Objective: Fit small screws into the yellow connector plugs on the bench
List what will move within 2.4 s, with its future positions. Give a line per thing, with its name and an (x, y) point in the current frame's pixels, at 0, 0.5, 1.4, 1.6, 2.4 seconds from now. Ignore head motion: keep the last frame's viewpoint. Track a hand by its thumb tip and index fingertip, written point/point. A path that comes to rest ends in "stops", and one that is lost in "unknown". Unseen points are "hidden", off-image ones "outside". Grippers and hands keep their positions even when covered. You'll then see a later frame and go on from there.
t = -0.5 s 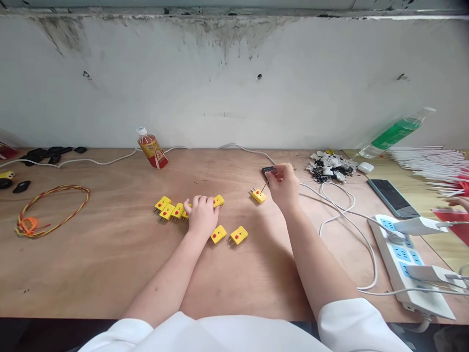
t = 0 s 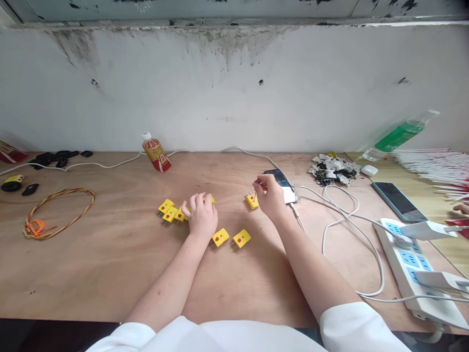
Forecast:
small thin screwdriver: (256, 191) (229, 188) (217, 184) (237, 196) (242, 210)
yellow connector plug: (252, 201) (228, 216) (228, 217) (232, 219) (232, 219)
left hand: (211, 207)/(213, 196) (228, 220)/(227, 216) (228, 220)/(228, 216) (231, 218)/(229, 216) (226, 215)/(229, 214)
right hand: (256, 184)/(256, 179) (236, 181)/(241, 175) (223, 178)/(228, 173) (251, 187)/(257, 182) (257, 206)/(263, 200)

